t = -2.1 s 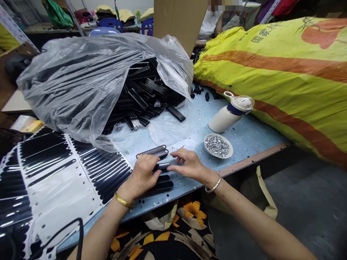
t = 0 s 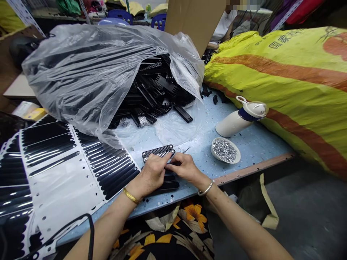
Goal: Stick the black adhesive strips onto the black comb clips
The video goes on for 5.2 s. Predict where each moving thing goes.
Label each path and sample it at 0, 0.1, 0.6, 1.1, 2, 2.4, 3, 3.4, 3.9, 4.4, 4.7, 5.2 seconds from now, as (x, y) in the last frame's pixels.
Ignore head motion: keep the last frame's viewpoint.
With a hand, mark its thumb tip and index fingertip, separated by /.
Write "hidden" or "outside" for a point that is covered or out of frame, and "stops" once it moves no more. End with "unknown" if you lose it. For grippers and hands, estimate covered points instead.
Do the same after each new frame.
white backing sheet with black strips: (61, 177) (61, 177) (61, 177) (61, 177) (61, 177) (63, 175) (70, 185) (80, 197) (99, 223) (104, 218) (66, 210) (66, 182)
black comb clip: (166, 167) (166, 167) (167, 168) (161, 169) (150, 172) (158, 172) stops
black adhesive strip: hidden hidden hidden hidden hidden hidden hidden hidden hidden (101, 200) (150, 149) (181, 165)
left hand: (161, 167)/(172, 154) (162, 167)/(172, 154) (161, 169)/(172, 154) (147, 160)/(152, 158) (143, 167)/(148, 169) (75, 179)/(68, 165) (43, 205)/(51, 198) (69, 200)/(72, 198) (91, 206)/(94, 214) (94, 204)/(98, 203) (24, 207)/(23, 195) (38, 180)/(35, 179)
right hand: (165, 164)/(171, 167) (165, 164)/(171, 167) (167, 158)/(175, 166) (178, 160)/(178, 163) (159, 162)/(168, 168) (151, 160)/(150, 162) (101, 180)/(89, 189) (97, 219)/(98, 204) (89, 202)/(105, 204) (97, 187)/(110, 195) (163, 147)/(160, 146) (195, 168)/(190, 158)

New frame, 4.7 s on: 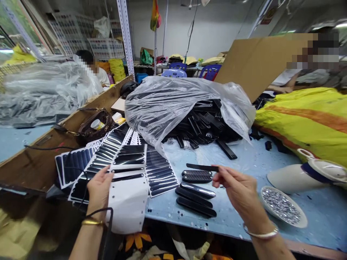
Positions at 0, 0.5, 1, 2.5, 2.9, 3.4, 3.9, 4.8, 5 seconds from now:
white backing sheet with black strips: (129, 188) (127, 169) (128, 166) stops
black adhesive strip: (202, 168) (226, 194) (210, 197) (200, 176) (198, 180) stops
left hand: (117, 173)/(114, 166) (118, 161)/(116, 159) (202, 189)/(195, 192) (183, 178)/(184, 179) (183, 179)/(186, 176) (184, 179)/(186, 176) (184, 180)/(186, 176) (185, 174)/(185, 177) (186, 173)/(184, 176)
right hand: (217, 169)/(211, 169) (243, 201)/(236, 192) (224, 202)/(218, 196) (213, 183)/(210, 183) (213, 187)/(208, 183) (213, 185)/(208, 182) (209, 185)/(205, 183) (208, 184)/(206, 185) (208, 185)/(206, 186)

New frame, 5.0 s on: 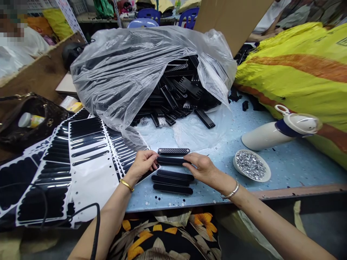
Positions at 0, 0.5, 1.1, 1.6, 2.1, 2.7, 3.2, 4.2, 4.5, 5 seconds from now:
left hand: (160, 155)/(160, 158) (158, 157)/(159, 158) (161, 156)/(159, 159) (162, 163)/(162, 158) (161, 163)/(162, 158) (161, 163)/(162, 158) (161, 163)/(162, 158) (163, 158)/(162, 158) stops

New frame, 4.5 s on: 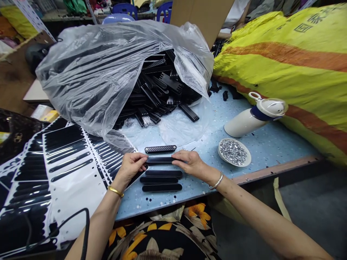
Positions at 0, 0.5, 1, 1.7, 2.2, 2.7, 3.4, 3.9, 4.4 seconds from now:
white backing sheet with black strips: (70, 177) (70, 177) (70, 177) (66, 182) (76, 198) (86, 228) (87, 219) (90, 176) (76, 180)
black comb clip: (160, 160) (161, 160) (162, 161) (163, 173) stops
black adhesive strip: (160, 159) (161, 159) (162, 160) (163, 172) stops
black adhesive strip: hidden hidden hidden hidden hidden hidden (100, 176) (185, 161) (157, 165)
left hand: (150, 158)/(150, 158) (149, 158)/(149, 158) (150, 159)/(149, 159) (96, 178)/(92, 165) (75, 204)/(74, 195) (49, 208)/(52, 208) (47, 202)/(57, 197) (54, 165)/(55, 159) (139, 164)/(146, 171)
right hand: (172, 161)/(169, 159) (173, 161)/(169, 159) (180, 151)/(179, 156) (172, 154)/(170, 151) (96, 190)/(87, 189) (90, 225)/(97, 216) (106, 173)/(117, 183) (196, 165)/(190, 157) (178, 182)/(170, 178)

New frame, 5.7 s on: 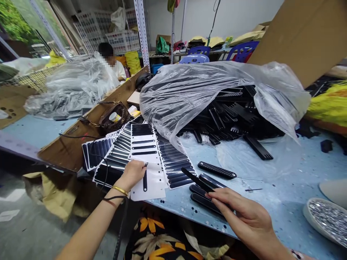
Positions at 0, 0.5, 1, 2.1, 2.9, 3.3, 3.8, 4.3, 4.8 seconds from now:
black adhesive strip: (198, 181) (200, 189) (198, 194) (233, 174) (215, 172) (213, 171) stops
black strip with end holes: (145, 178) (139, 174) hidden (140, 175) stops
left hand: (145, 167)/(143, 171) (141, 166)/(140, 169) (160, 168)/(155, 170) (205, 165)/(203, 163) (202, 170)/(204, 167) stops
right hand: (215, 198)/(206, 197) (218, 203)/(209, 204) (216, 206)/(209, 210) (242, 180)/(237, 178) (226, 176)/(222, 173) (224, 174)/(220, 172) (222, 174)/(219, 173) stops

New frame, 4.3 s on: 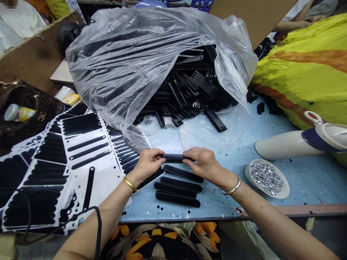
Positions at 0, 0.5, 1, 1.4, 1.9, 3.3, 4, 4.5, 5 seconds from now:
black comb clip: (175, 159) (175, 159) (175, 159) (176, 160) (180, 159) (182, 159) (170, 157) (176, 160) (184, 163)
black adhesive strip: (175, 157) (175, 157) (176, 157) (177, 157) (181, 157) (182, 158) (170, 156) (177, 159) (184, 162)
right hand: (185, 159)/(181, 158) (184, 159)/(182, 159) (183, 160)/(181, 157) (184, 160)/(181, 157) (193, 156)/(189, 152) (194, 148)/(196, 159) (174, 152)/(184, 158) unknown

